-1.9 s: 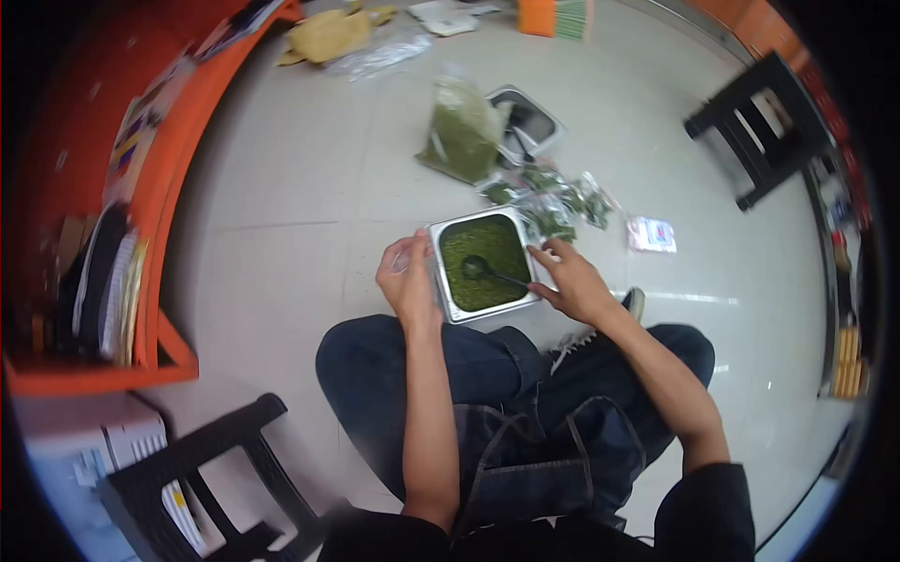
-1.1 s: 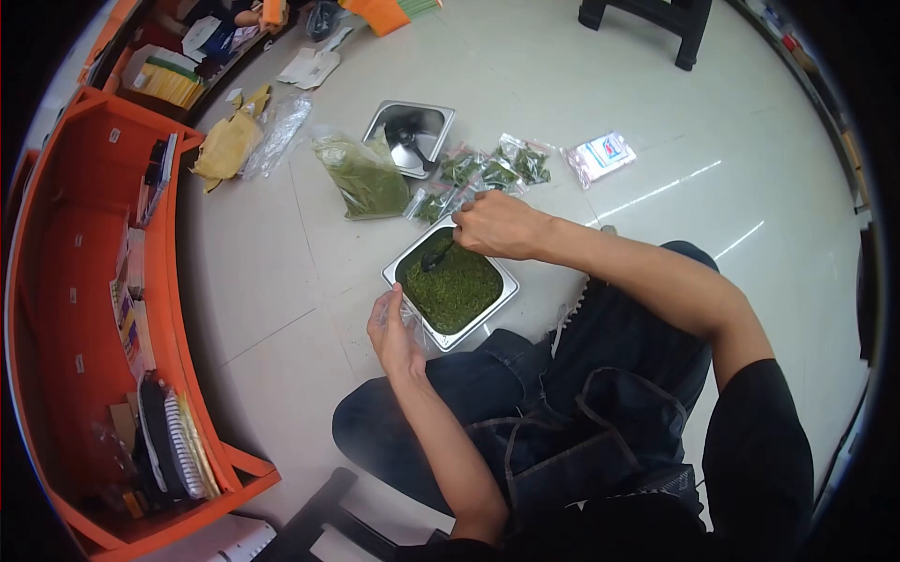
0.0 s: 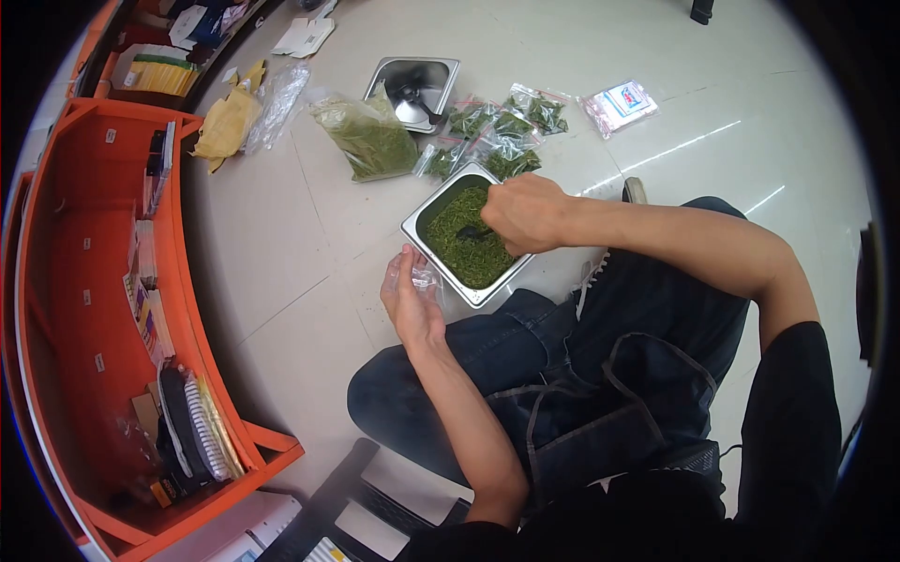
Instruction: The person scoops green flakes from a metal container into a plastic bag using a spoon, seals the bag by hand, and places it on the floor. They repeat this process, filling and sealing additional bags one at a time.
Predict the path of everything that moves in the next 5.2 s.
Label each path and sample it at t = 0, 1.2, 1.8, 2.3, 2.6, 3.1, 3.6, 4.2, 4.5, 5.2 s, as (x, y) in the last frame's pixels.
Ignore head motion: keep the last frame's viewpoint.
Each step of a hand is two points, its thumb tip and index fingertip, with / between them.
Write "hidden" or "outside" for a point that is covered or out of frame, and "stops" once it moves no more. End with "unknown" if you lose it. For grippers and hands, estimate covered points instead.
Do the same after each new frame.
black plastic spoon: (481, 232) (494, 198) (490, 199) (464, 186) (461, 196) (470, 202) (451, 244) (450, 232) (442, 204) (462, 159)
small clear zip bag: (419, 281) (417, 281) (412, 280) (412, 268) (423, 259) (437, 253) (433, 256) (424, 262) (415, 263) (427, 244)
left hand: (405, 247)/(409, 253) (400, 250)/(407, 255) (415, 247)/(415, 259) (437, 248)/(415, 260) (451, 245)/(416, 249) (464, 245)/(423, 243) (468, 242)/(433, 238) (455, 240)/(427, 240) (445, 235)/(419, 239) (381, 258)/(409, 224)
right hand: (515, 237)/(513, 226) (522, 182)/(513, 186) (512, 189)/(505, 193) (495, 169)/(486, 173) (487, 172)/(478, 173) (502, 178)/(494, 180) (482, 235)/(479, 221) (480, 220)/(475, 208) (489, 186)/(471, 179) (443, 251)/(446, 233)

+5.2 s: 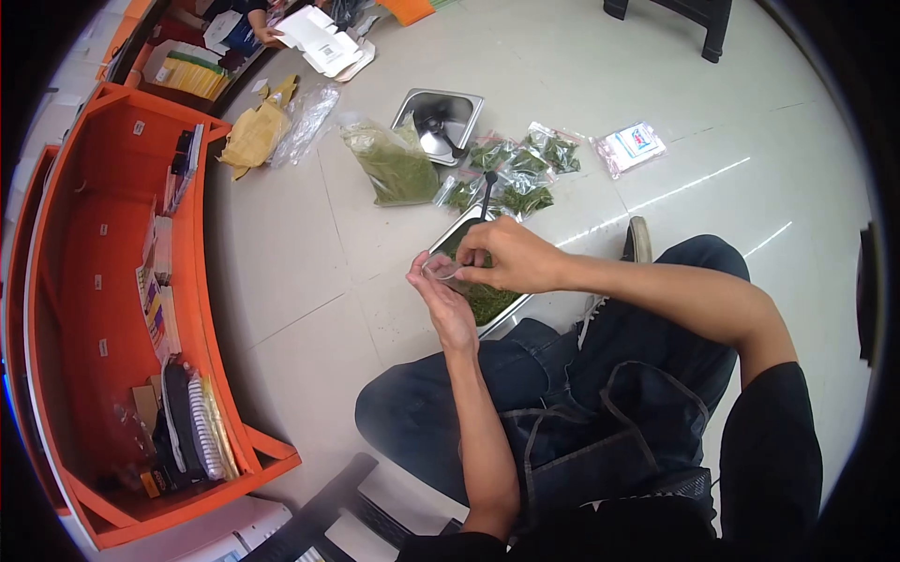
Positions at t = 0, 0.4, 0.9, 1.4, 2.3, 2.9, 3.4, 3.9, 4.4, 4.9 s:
small clear zip bag: (444, 270) (455, 250) (455, 253) (458, 258) (459, 261) (462, 261) (466, 259) (461, 266) (457, 272) (466, 260)
left hand: (402, 279)/(429, 250) (442, 263)/(437, 255) (440, 268)/(441, 264) (449, 266)/(447, 259) (458, 263)/(455, 254) (456, 266)/(455, 261) (446, 263)/(447, 257) (458, 267)/(457, 261) (462, 266)/(461, 260) (455, 269)/(454, 266)
right hand: (460, 277)/(463, 261) (473, 237)/(477, 231) (473, 240)/(472, 237) (473, 253)/(473, 252) (470, 256)/(470, 253) (475, 257)/(475, 251) (476, 248)/(474, 244) (474, 261)/(476, 252) (472, 263)/(473, 257) (477, 251)/(476, 247)

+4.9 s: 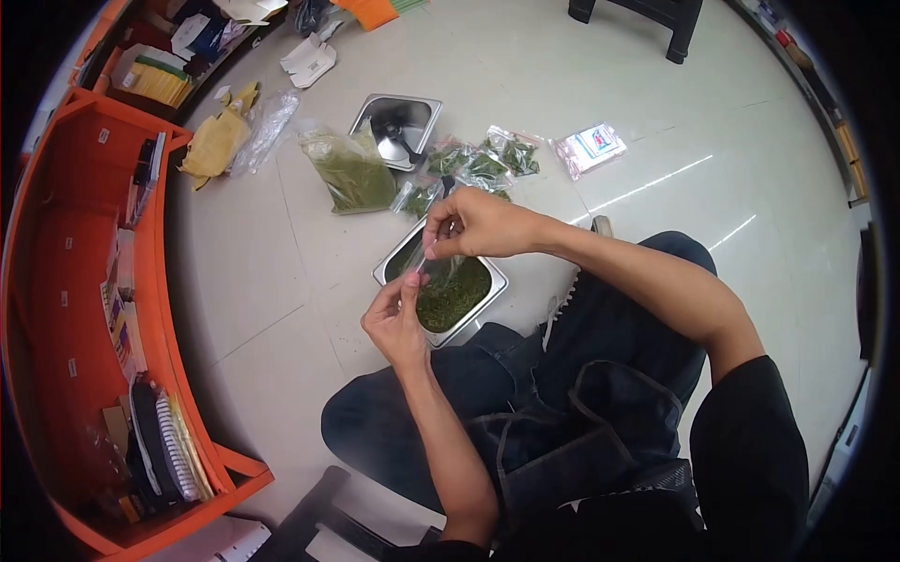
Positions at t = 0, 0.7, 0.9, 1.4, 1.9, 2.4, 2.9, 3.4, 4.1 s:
small clear zip bag: (425, 267) (421, 260) (423, 259) (407, 266) (410, 279) (494, 98) (487, 154) stops
left hand: (413, 277)/(413, 273) (414, 277)/(409, 272) (410, 272)/(409, 267) (412, 272)/(404, 263) (421, 270)/(420, 270) (383, 274)/(387, 261) stops
right hand: (435, 257)/(434, 253) (438, 245)/(436, 238) (435, 243)/(432, 236) (428, 247)/(431, 238) (432, 266)/(434, 259) (509, 96)/(507, 94) (561, 128)/(571, 121) (569, 143)/(565, 137) (565, 142)/(559, 134)

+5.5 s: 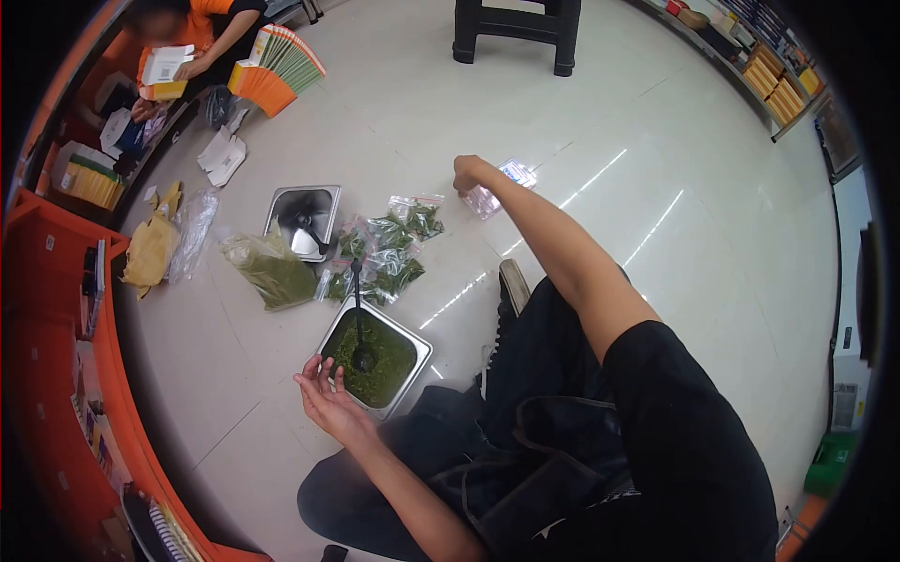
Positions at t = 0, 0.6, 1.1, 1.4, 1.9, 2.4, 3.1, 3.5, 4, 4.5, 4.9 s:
small clear zip bag: (464, 194) (397, 344) (361, 361) (369, 355) (366, 350) (363, 354) (363, 356) (362, 359) (371, 347) (354, 355) (375, 354)
left hand: (294, 379)/(313, 360) (386, 349)/(396, 338) (354, 358)/(357, 353) (369, 353)/(372, 343) (380, 349)/(384, 353) (374, 352)/(382, 355) (381, 353)/(385, 345) (375, 359)/(379, 354) (374, 353)/(384, 351) (366, 365)/(380, 368) (392, 365)/(396, 378)
right hand: (463, 195)/(464, 180) (404, 342)/(407, 335) (385, 366)/(376, 354) (378, 368)/(366, 352) (392, 363)/(380, 354) (388, 353)/(363, 347) (389, 350)/(355, 353) (380, 356)/(354, 355) (377, 347)/(377, 345) (378, 357)/(363, 366) (377, 356)/(368, 352)

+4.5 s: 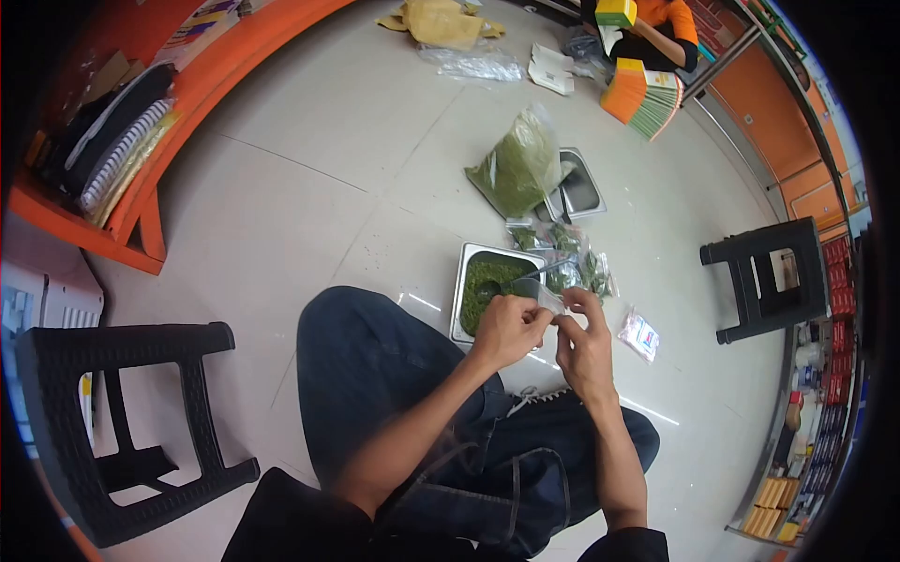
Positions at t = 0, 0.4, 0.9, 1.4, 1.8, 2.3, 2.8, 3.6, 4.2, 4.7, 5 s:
black plastic spoon: (527, 275) (527, 275) (527, 275) (527, 275) (527, 275) (527, 275) (527, 275) (540, 282) (544, 286) (535, 320) (531, 327)
small clear zip bag: (553, 302) (560, 320) (561, 325) (561, 351) (564, 348) (563, 346) (440, 256) (469, 278) (475, 273) (477, 270) (483, 270)
left hand: (545, 315)/(540, 326) (557, 338)/(540, 345) (553, 340)/(567, 318) (555, 349)/(568, 328) (555, 346)/(569, 328) (549, 347)/(567, 324) (470, 246)/(459, 246) (499, 268)/(484, 265) (502, 266)/(496, 272) stops
right hand: (569, 326)/(558, 317) (564, 324)/(562, 314) (548, 346)/(546, 340) (556, 355)/(551, 343) (550, 356)/(547, 347) (545, 353)/(546, 335) (560, 268)/(565, 247) (553, 305)/(557, 312) (564, 312)/(559, 302) (548, 337)/(541, 325) (542, 341)/(533, 331)

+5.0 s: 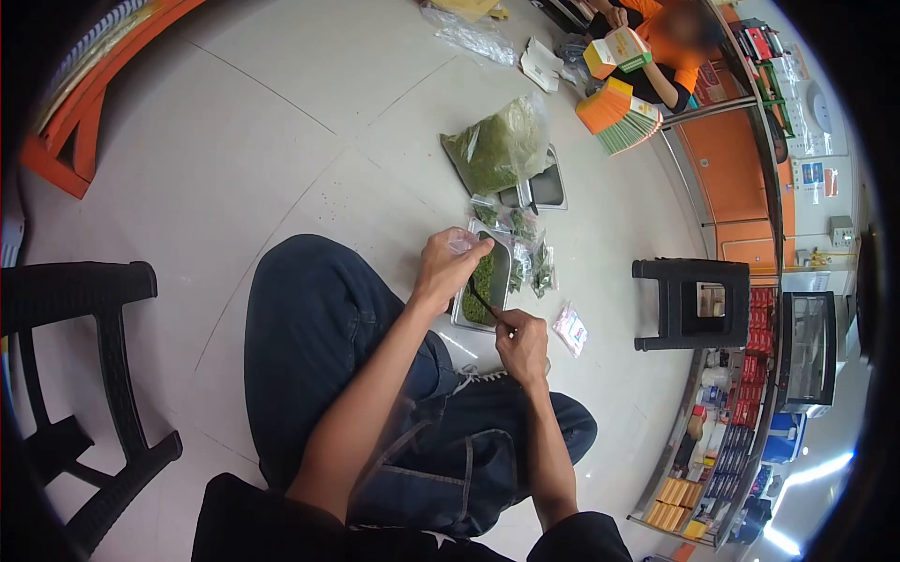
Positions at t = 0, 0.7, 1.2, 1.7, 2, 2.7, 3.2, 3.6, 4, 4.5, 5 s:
black plastic spoon: (489, 308) (487, 300) (498, 293) (499, 293) (499, 293) (499, 294) (529, 289) (518, 296) (500, 295) (512, 293) (530, 282)
small clear zip bag: (461, 243) (460, 245) (448, 237) (449, 238) (448, 239) (452, 243) (484, 261) (486, 274) (486, 281) (490, 278) (483, 261)
left hand: (490, 243)/(479, 249) (492, 243)/(477, 246) (478, 234)/(466, 238) (478, 235)/(465, 240) (476, 234)/(461, 241) (478, 245)/(456, 244) (485, 270)/(489, 251) (477, 279)/(500, 257) (485, 292)/(502, 267) (505, 295)/(506, 263) (505, 277)/(494, 243)
right hand: (504, 324)/(496, 313) (502, 318)/(494, 307) (513, 312)/(508, 308) (511, 310)/(506, 306) (511, 311)/(505, 306) (511, 309)/(506, 304) (550, 309)/(545, 302) (548, 312)/(541, 305) (525, 320)/(522, 307) (538, 319)/(535, 304) (555, 305)/(554, 294)

